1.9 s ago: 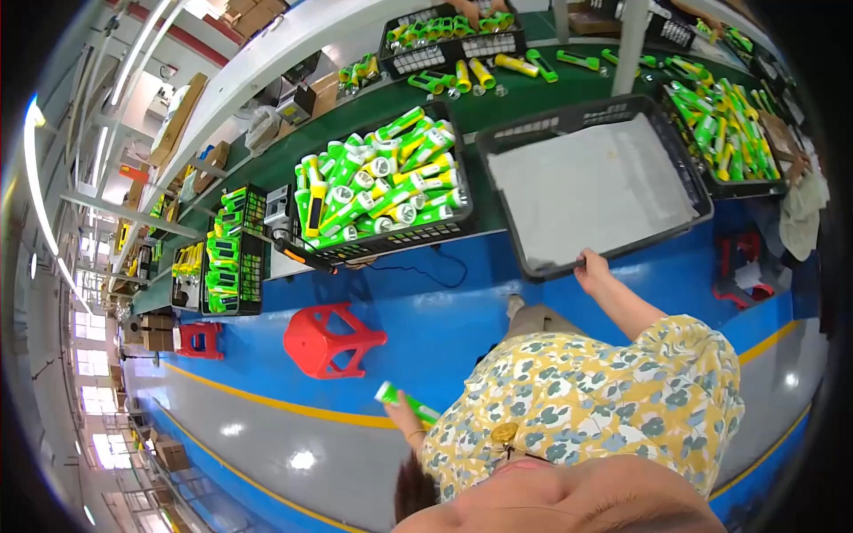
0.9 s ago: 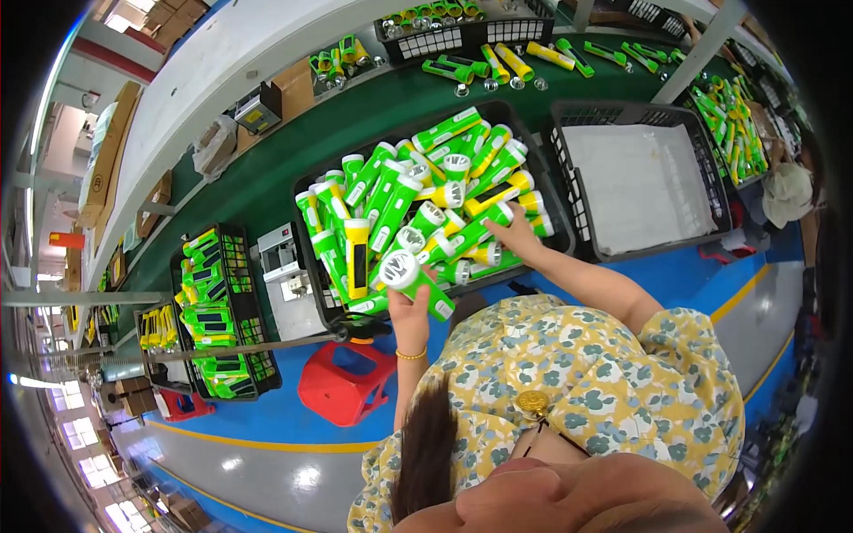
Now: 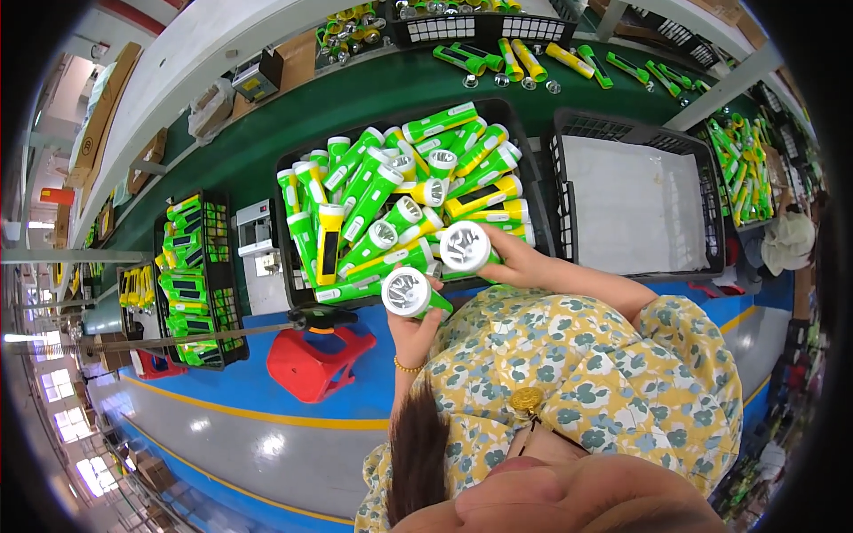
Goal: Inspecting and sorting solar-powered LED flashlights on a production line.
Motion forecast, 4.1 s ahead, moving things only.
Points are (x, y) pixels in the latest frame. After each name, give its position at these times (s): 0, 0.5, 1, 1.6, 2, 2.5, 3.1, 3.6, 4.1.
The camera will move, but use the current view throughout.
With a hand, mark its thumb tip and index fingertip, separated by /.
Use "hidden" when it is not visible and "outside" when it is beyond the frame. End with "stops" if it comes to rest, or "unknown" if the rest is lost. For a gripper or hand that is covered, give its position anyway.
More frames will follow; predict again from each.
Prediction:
green and yellow flashlight: (416, 296) (412, 292) (411, 282) (413, 290) (413, 296) (413, 301) (409, 324) stops
green and yellow flashlight: (468, 249) (470, 265) (454, 239) (457, 258) (454, 262) (454, 265) (448, 281) (450, 283) (448, 276)
left hand: (439, 304)/(403, 271) (439, 294)/(399, 263) (396, 272)/(399, 253) (387, 271)/(416, 264) (384, 279)/(417, 270) (391, 289)/(415, 277) (418, 343)/(404, 300) (414, 346)/(389, 306) (399, 338)/(395, 299)
right hand: (477, 272)/(462, 225) (481, 287)/(459, 238) (451, 221)/(434, 221) (439, 237)/(433, 240) (438, 252)/(426, 248) (437, 258)/(424, 248) (453, 310)/(419, 258) (453, 320)/(417, 266) (446, 303)/(416, 259)

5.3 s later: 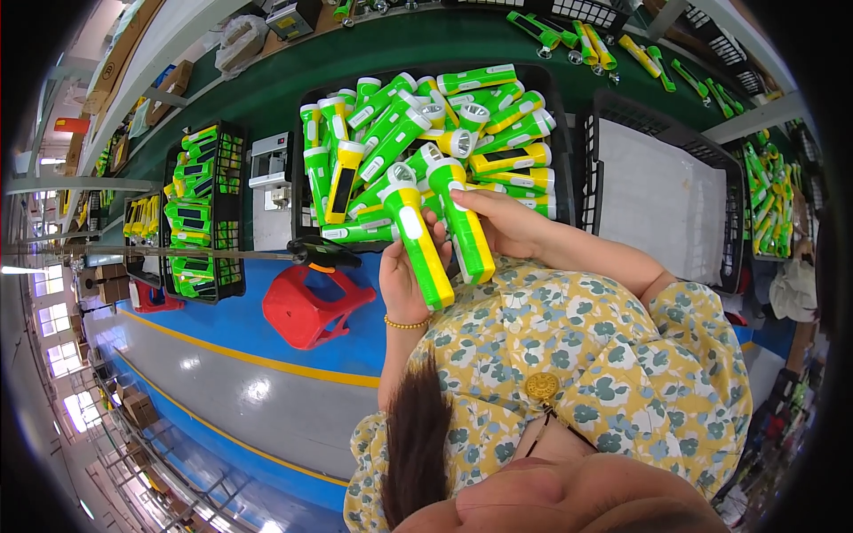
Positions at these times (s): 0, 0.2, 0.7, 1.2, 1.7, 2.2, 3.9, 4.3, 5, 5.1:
green and yellow flashlight: (417, 245) (411, 238) (423, 237) (431, 229) (434, 228) (436, 218) (612, 216) stops
green and yellow flashlight: (461, 221) (467, 218) (499, 206) (488, 201) (489, 205) (497, 196) (619, 227) (625, 219) stops
green and yellow flashlight: hidden hidden hidden hidden hidden hidden (396, 203) (397, 253) (419, 244) (424, 238)
left hand: (397, 237)/(419, 212) (385, 229)/(421, 211) (397, 233)/(422, 201) (430, 245)/(416, 200) (429, 237)/(423, 198) (432, 224)/(421, 191) (424, 208)/(383, 177) (335, 250)/(373, 212) (405, 241)/(400, 215) (417, 241)/(408, 213)
right hand: (457, 192)/(440, 204) (469, 186)/(446, 196) (498, 169)/(462, 195) (494, 173)/(463, 186) (498, 169)/(461, 187) (512, 164)/(474, 177) (619, 207)/(624, 208) (455, 219)/(446, 193) (490, 235)/(479, 167) (501, 249)/(482, 177)

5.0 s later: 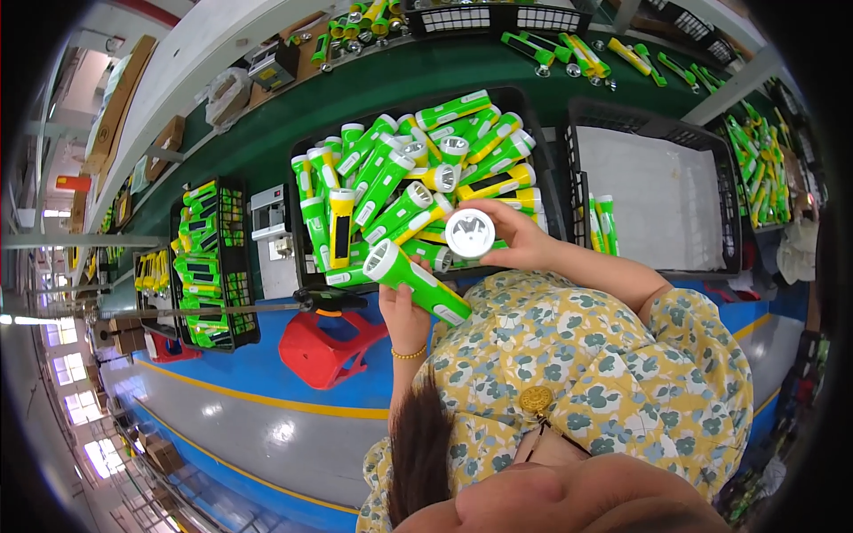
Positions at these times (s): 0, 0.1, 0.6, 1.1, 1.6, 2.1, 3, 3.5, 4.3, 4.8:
green and yellow flashlight: (471, 233) (485, 243) (513, 225) (492, 235) (478, 240) (472, 251) (467, 258) (488, 259) (474, 255) (470, 247)
left hand: (402, 281)/(395, 257) (412, 280)/(402, 254) (449, 285)/(415, 252) (449, 287)/(432, 262) (397, 255)/(414, 240) (385, 267)/(421, 250) (397, 264)/(421, 237) (385, 273)/(417, 242) (424, 272)/(405, 248) (429, 270)/(399, 244)
right hand: (478, 266)/(459, 203) (488, 278)/(463, 213) (510, 208)/(488, 193) (482, 211)/(474, 225) (467, 214)/(457, 224) (465, 221)/(452, 236) (458, 235)/(443, 239) (478, 224)/(454, 251) (482, 217)/(453, 232) (481, 214)/(452, 230)

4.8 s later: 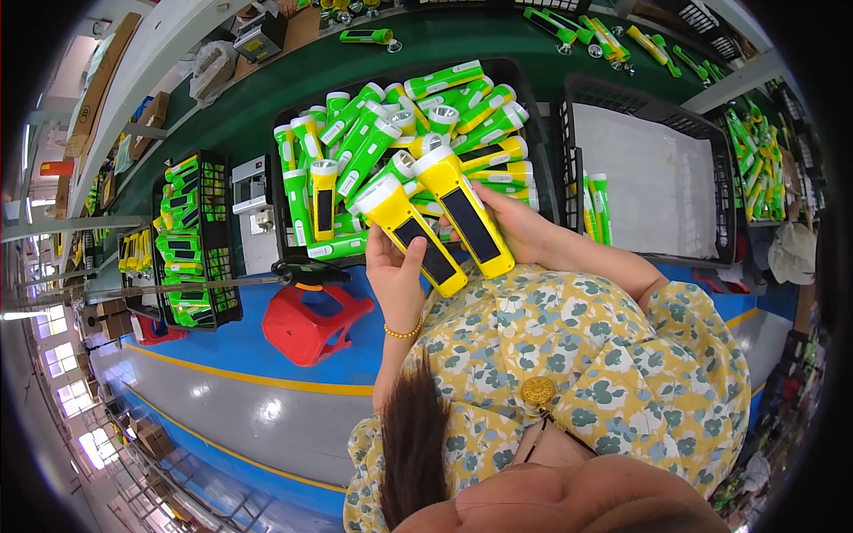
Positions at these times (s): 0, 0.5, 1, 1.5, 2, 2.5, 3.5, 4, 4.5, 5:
green and yellow flashlight: (411, 236) (412, 236) (375, 281) (438, 245) (560, 143) (610, 209) (623, 197) stops
green and yellow flashlight: (464, 212) (466, 209) (543, 153) (542, 252) (592, 169) (625, 209) (712, 214) stops
green and yellow flashlight: (389, 172) (389, 172) (389, 172) (389, 172) (389, 172) (393, 175) (421, 192) (433, 229) (442, 221) (434, 213)
green and yellow flashlight: (405, 191) (405, 191) (405, 191) (405, 191) (405, 191) (405, 191) (466, 195) (480, 203) (474, 203) (471, 204)
left hand: (418, 239)/(387, 212) (410, 234)/(391, 211) (412, 262)/(373, 236) (452, 245)/(422, 215) (440, 213)/(412, 172) (411, 204)/(398, 184) (454, 222)/(435, 190) (413, 208)/(426, 196) (415, 203)/(445, 199) (406, 195)/(435, 189)
right hand: (474, 182)/(443, 198) (478, 180)/(447, 194) (528, 181)/(510, 145) (494, 270)/(474, 235) (551, 205)/(556, 154) (607, 198)/(608, 197) (472, 203)/(463, 173) (487, 174)/(470, 179) (472, 180)/(458, 184) (465, 182)/(453, 185)

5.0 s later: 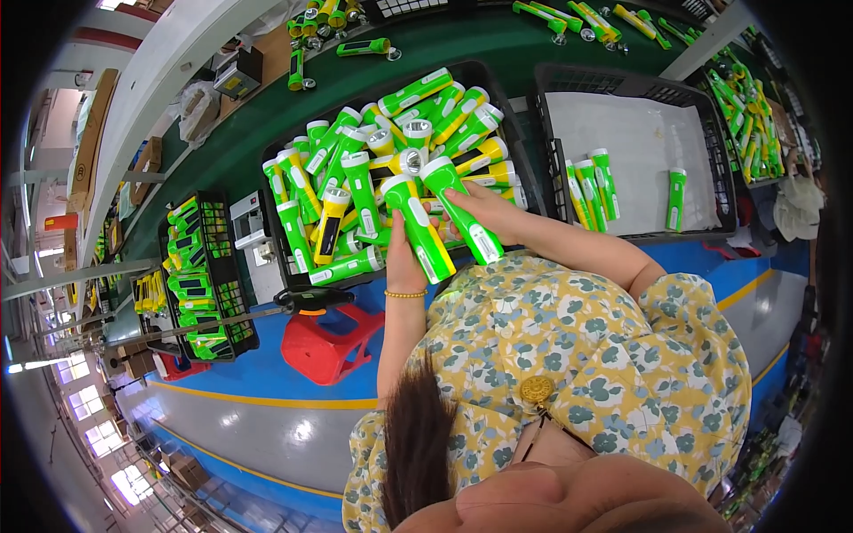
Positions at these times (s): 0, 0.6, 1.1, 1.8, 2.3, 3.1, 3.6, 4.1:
green and yellow flashlight: (418, 229) (415, 237) (422, 231) (415, 235) (415, 235) (400, 256) (449, 178) (603, 193)
green and yellow flashlight: (462, 211) (451, 217) (457, 217) (469, 214) (459, 218) (467, 212) (491, 203) (589, 189)
left hand: (394, 213)/(422, 203) (382, 221)/(413, 200) (396, 223)/(420, 204) (398, 240)/(408, 211) (421, 253)/(386, 216) (427, 252)/(397, 223) (427, 219)/(418, 183) (374, 194)/(340, 182)
right hand: (447, 193)/(439, 197) (448, 211)/(442, 188) (454, 194)/(438, 203) (466, 187)/(443, 207) (465, 188)/(436, 200) (458, 233)/(449, 191) (490, 234)/(471, 182) (579, 179)/(590, 168)

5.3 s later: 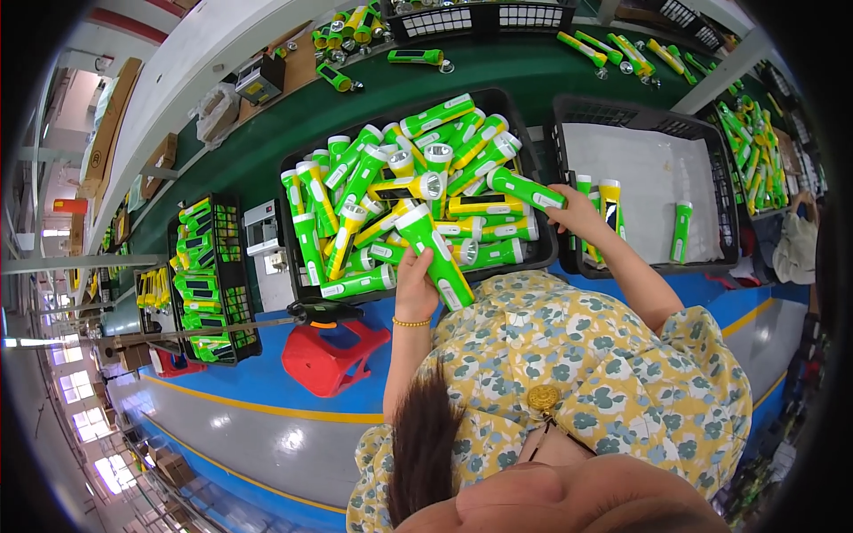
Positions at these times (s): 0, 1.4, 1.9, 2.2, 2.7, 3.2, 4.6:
green and yellow flashlight: (525, 189) (471, 223) (471, 229) (458, 233) (457, 239) (471, 241) (479, 238)
left hand: (419, 247)/(431, 234) (401, 237)/(423, 224) (400, 235)/(426, 219) (384, 243)/(421, 218) (393, 241)/(426, 216) (400, 247)/(429, 225) (435, 267)/(421, 233)
right hand: (551, 209)/(550, 189) (466, 204)/(453, 211) (465, 214)/(453, 213) (467, 223)/(450, 215) (459, 231)/(451, 219) (476, 218)/(458, 226) (490, 216)/(458, 223)

